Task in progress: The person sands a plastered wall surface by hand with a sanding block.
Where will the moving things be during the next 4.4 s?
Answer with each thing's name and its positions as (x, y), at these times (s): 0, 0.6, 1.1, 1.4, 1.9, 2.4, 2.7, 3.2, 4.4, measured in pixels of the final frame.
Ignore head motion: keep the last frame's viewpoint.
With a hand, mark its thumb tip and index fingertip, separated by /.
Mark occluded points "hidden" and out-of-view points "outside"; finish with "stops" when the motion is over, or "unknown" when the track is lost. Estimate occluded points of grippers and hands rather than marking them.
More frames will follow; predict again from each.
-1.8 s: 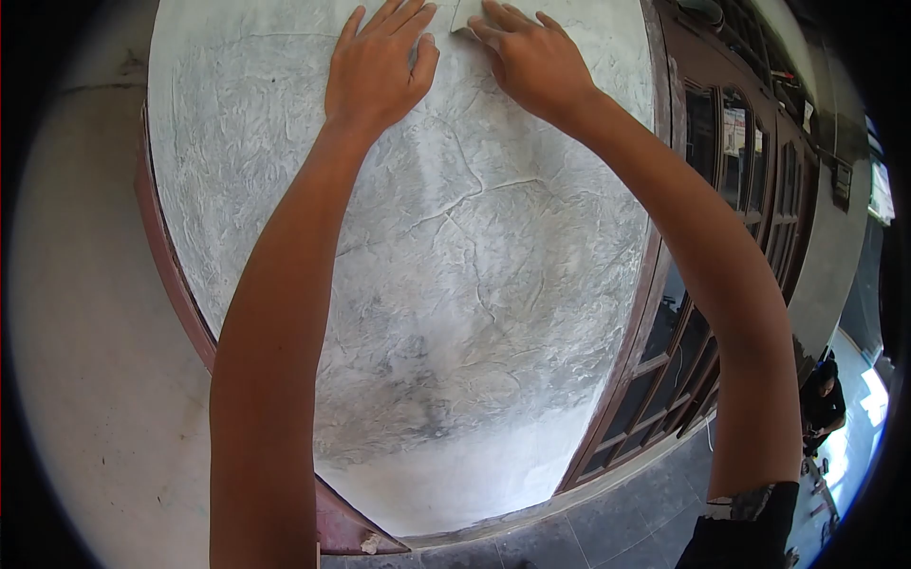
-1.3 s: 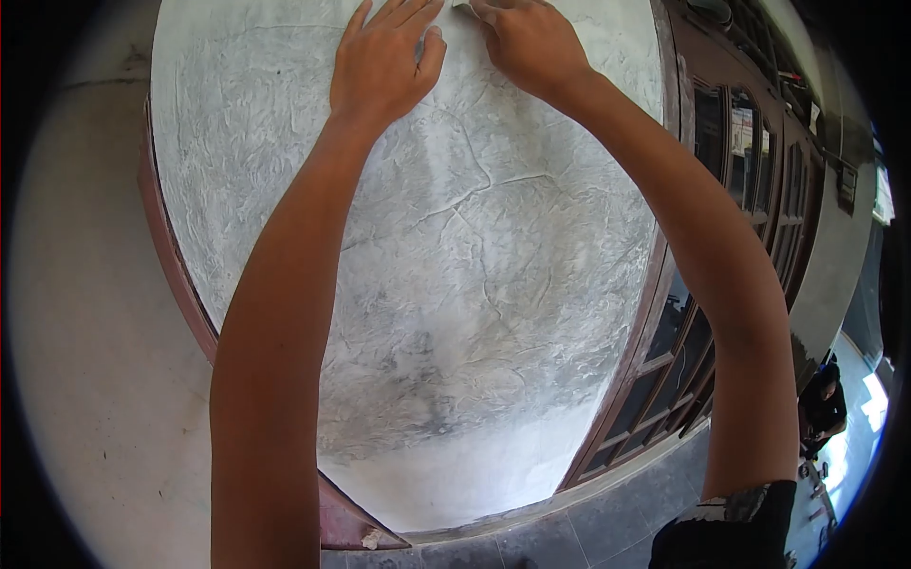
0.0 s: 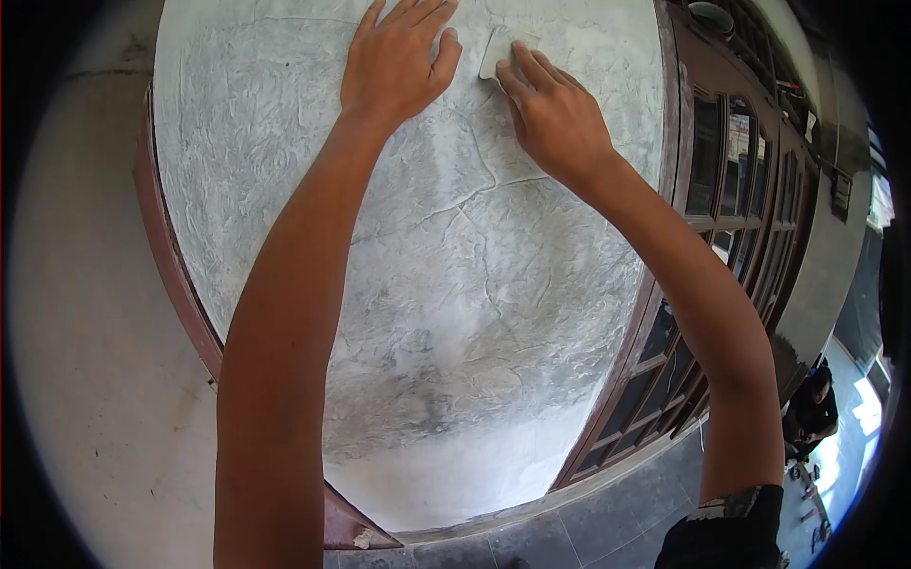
pale folded sandpaper pad: (505, 55) (479, 1) (476, 44) (468, 8) (499, 58) (494, 13) (510, 57) (496, 17) (575, 48)
blue-grey sandpaper piece: hidden hidden hidden hidden hidden hidden hidden (459, 50) (518, 6)
left hand: (438, 31)/outside (442, 35)/(441, 4) (438, 37)/(441, 5) (437, 36)/(440, 3) (438, 37)/(439, 3) (430, 14)/outside (424, 18)/outside (469, 51)/outside (527, 13)/outside
right hand: (514, 81)/(496, 53) (501, 28)/(487, 7) (495, 76)/(478, 49) (487, 17)/(488, 15) (505, 92)/(494, 68) (515, 45)/(494, 16) (516, 85)/(496, 55) (518, 46)/(496, 18) (576, 47)/(565, 16)

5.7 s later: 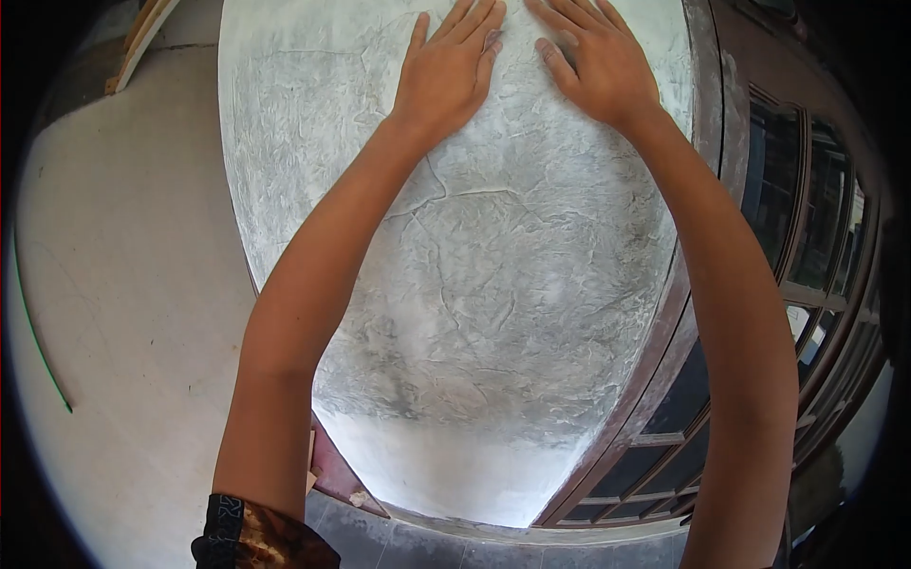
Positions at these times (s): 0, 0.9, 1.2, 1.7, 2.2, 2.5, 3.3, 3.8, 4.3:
blue-grey sandpaper piece: (490, 40) (496, 81) (499, 68) (495, 81) outside (496, 9) (505, 7) (516, 89) (515, 47)
left hand: (490, 52)/(501, 16) (495, 88)/(494, 47) (502, 65)/(499, 29) (501, 87)/(495, 42) (491, 6)/outside (499, 25)/outside (507, 24)/outside (520, 94)/(509, 53) (522, 57)/(507, 22)
right hand: (545, 43)/outside (550, 45)/(542, 4) (548, 45)/(537, 4) (552, 52)/(539, 8) (550, 50)/(539, 10) (551, 53)/(540, 14) (556, 54)/(545, 18) stops

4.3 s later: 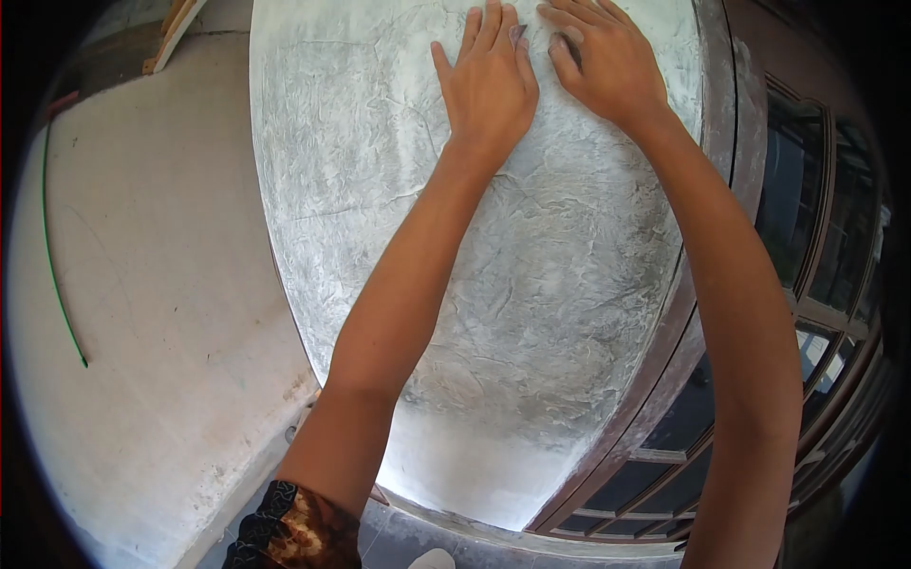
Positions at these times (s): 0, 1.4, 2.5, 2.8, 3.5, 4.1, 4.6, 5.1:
blue-grey sandpaper piece: (517, 36) (521, 84) (511, 49) outside (512, 32) (513, 65) outside (513, 24)
left hand: (522, 45)/(509, 12) (523, 88)/(514, 50) (514, 55)/(505, 21) (510, 20)/outside (497, 5)/outside (515, 72)/(510, 34) outside (513, 42)/(508, 12)

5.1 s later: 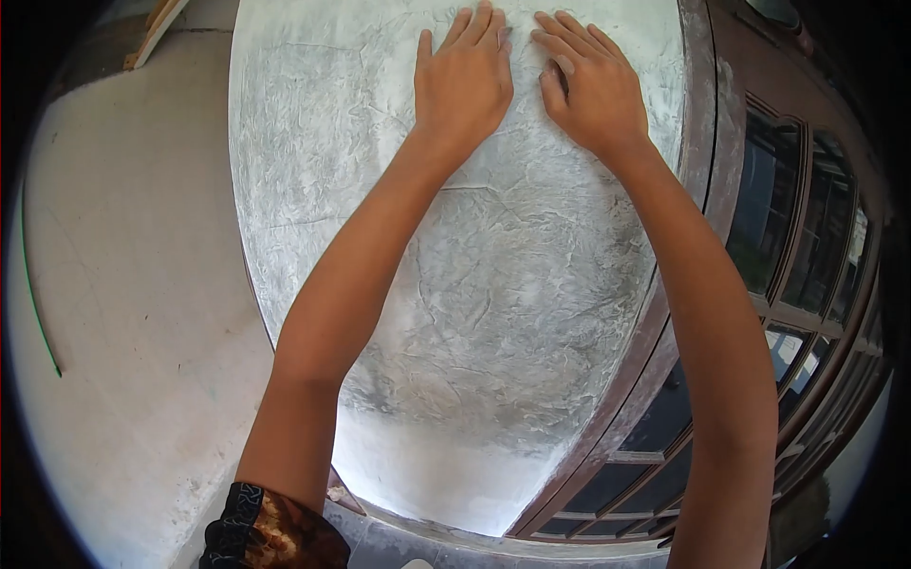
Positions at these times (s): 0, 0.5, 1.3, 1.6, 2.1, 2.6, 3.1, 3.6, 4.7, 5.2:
blue-grey sandpaper piece: (503, 37) (498, 73) (495, 44) (499, 96) (487, 15) (502, 73) (493, 75) (489, 14) (499, 30) (505, 48)
left hand: (501, 55)/(498, 25) (492, 80)/(488, 44) (504, 56)/(493, 8) (528, 111)/(504, 42) (502, 15)/outside (521, 81)/(491, 22) (514, 81)/(493, 21) (514, 12)/outside (511, 35)/outside (515, 51)/(488, 2)

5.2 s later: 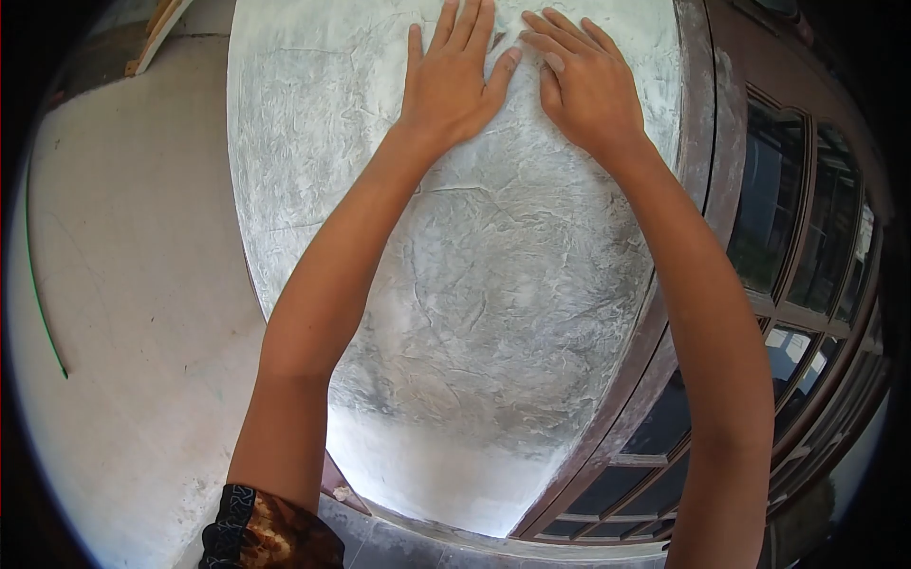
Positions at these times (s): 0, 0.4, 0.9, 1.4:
blue-grey sandpaper piece: (494, 46) (494, 68) (493, 73) (495, 30)
left hand: (504, 48)/outside (512, 74)/(486, 14) (514, 90)/(487, 27) (505, 31)/outside

